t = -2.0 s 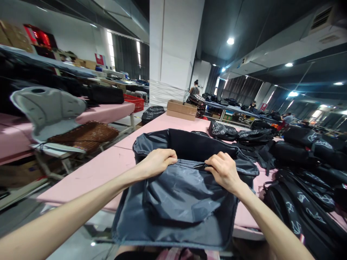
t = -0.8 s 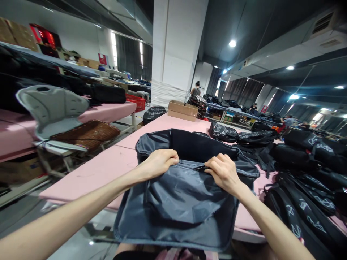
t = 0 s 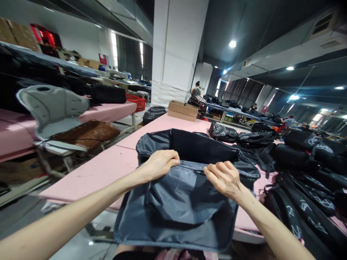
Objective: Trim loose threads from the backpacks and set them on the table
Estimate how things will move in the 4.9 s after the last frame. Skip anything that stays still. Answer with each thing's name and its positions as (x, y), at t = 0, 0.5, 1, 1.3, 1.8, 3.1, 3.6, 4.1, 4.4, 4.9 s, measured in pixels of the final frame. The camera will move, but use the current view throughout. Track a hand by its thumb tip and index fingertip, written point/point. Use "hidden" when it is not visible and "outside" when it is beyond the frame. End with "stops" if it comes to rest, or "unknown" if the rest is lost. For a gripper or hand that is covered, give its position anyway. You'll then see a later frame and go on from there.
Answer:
black and gray camouflage backpack: (186, 184) (187, 185) (186, 185) (186, 185) (194, 184) (195, 191) (181, 193) (178, 191) (177, 192) (176, 194)
small black thread snips: (202, 171) (201, 169) (200, 168) (198, 167) (215, 167) (212, 170) (178, 161) (173, 161) (172, 162) (169, 162)
left hand: (177, 159)/(177, 165) (176, 162)/(175, 168) (175, 162)/(175, 168) (176, 162)/(176, 168) (193, 172)/(188, 171) (191, 183)/(189, 193) (160, 162)/(164, 160) stops
right hand: (208, 172)/(205, 172) (204, 170)/(205, 168) (203, 169)/(204, 167) (200, 167)/(200, 167) (215, 168)/(215, 165) (218, 171)/(215, 169) (185, 161)/(180, 159) (180, 160)/(179, 161) (181, 159)/(177, 158) (177, 160)/(174, 161)

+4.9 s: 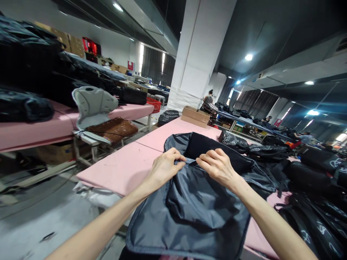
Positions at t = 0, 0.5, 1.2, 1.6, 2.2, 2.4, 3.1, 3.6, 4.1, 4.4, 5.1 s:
black and gray camouflage backpack: (198, 191) (198, 191) (207, 189) (208, 195) (207, 173) (206, 169) (205, 175) (204, 172) (208, 176) (208, 176) (208, 184)
small black thread snips: (194, 162) (194, 162) (279, 189) (267, 196) (267, 149) (256, 143) (211, 118) (217, 129) (196, 207) (217, 192) (249, 168)
left hand: (183, 161)/(185, 161) (183, 162)/(185, 162) (164, 190)/(180, 196) (169, 207)/(178, 215) (194, 125)/(194, 122) (191, 124)/(193, 120) (198, 115)/(202, 123) (196, 119)/(196, 121) (195, 124)/(191, 109) (217, 167)/(223, 166) (194, 143)/(191, 145)
right hand: (201, 162)/(198, 162) (202, 162)/(197, 162) (275, 191)/(278, 182) (261, 195)/(260, 189) (267, 152)/(264, 147) (251, 141)/(250, 149) (217, 119)/(216, 121) (224, 130)/(215, 127) (203, 210)/(194, 201) (207, 220)/(197, 211) (246, 171)/(245, 171)

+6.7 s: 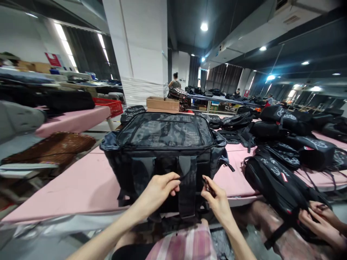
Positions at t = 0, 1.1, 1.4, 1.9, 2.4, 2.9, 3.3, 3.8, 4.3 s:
black and gray camouflage backpack: (165, 162) (159, 164) (161, 163) (162, 163) (155, 166) (149, 165) (149, 165) (162, 161) (166, 165)
small black thread snips: (207, 185) (184, 176) (196, 179) (200, 173) (169, 173) (145, 178) (146, 182) (210, 163) (220, 179)
left hand: (179, 180)/(180, 184) (175, 177)/(174, 173) (176, 178)/(174, 174) (164, 205)/(168, 194) (146, 184)/(150, 181) (136, 189)/(146, 180) (143, 185)/(139, 191) (125, 190)/(128, 184) (127, 178)/(125, 178)
right hand: (204, 189)/(203, 176) (187, 181)/(186, 174) (195, 181)/(193, 177) (200, 177)/(199, 172) (175, 175)/(170, 170) (155, 175)/(151, 174) (155, 178)/(150, 174) (206, 172)/(210, 165) (214, 175)/(210, 175)

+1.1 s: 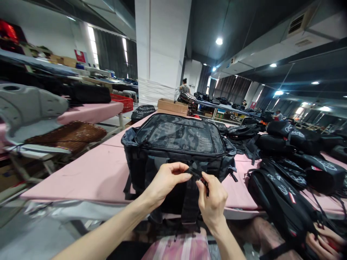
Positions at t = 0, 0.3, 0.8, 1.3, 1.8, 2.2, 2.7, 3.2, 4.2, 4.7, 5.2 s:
black and gray camouflage backpack: (178, 162) (178, 162) (178, 162) (173, 164) (168, 162) (168, 162) (176, 161) (176, 166) (176, 180) (176, 183) (179, 182)
small black thread snips: (200, 177) (209, 181) (212, 177) (186, 172) (164, 174) (167, 177) (220, 169) (226, 187) (203, 249) (195, 236) (205, 245)
left hand: (193, 177)/(191, 173) (192, 178)/(189, 174) (177, 202)/(182, 192) (165, 179)/(167, 177) (158, 182)/(164, 176) (163, 180)/(157, 185) (142, 182)/(143, 178) (140, 173)/(136, 172) (170, 210)/(167, 203) (179, 235)/(184, 226) (186, 238)/(191, 239)
right hand: (202, 182)/(201, 176) (208, 183)/(206, 179) (211, 181)/(211, 176) (191, 175)/(188, 169) (173, 172)/(170, 171) (174, 175)/(171, 170) (217, 178)/(220, 171) (221, 182)/(216, 182) (205, 244)/(199, 239) (187, 232)/(186, 245) (194, 242)/(192, 259)

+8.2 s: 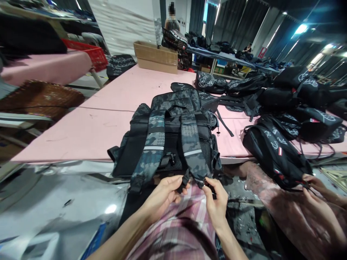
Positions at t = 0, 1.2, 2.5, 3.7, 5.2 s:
black and gray camouflage backpack: (172, 139) (168, 142) (166, 140) (165, 137) (167, 137)
small black thread snips: (208, 186) (194, 182) (183, 174) (176, 181) (199, 157)
left hand: (187, 179)/(189, 184) (189, 182)/(195, 187) (161, 183)/(165, 173) (149, 174)/(148, 172) (178, 168)/(180, 159)
right hand: (205, 187)/(203, 182) (202, 187)/(198, 184) (169, 181)/(171, 174) (185, 175)/(170, 172) (186, 158)/(187, 164)

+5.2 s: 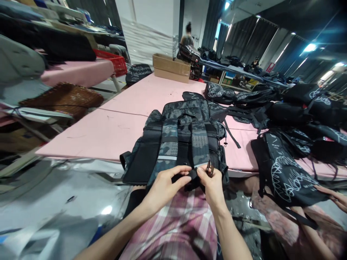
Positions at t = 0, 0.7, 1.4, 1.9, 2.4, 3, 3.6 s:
small black thread snips: (210, 170) (200, 179) (199, 177) (205, 180) (209, 183) (212, 178) (201, 178)
left hand: (189, 179)/(191, 170) (190, 169)/(191, 172) (191, 169)/(193, 175) (191, 170)/(192, 178) (191, 182)/(197, 184) (197, 184)/(199, 184) (196, 180)/(195, 177)
right hand: (197, 170)/(198, 175) (203, 182)/(202, 175) (204, 182)/(203, 178) (198, 179)/(197, 180) (203, 179)/(199, 183) (203, 175)/(200, 182) (207, 184)/(204, 181)

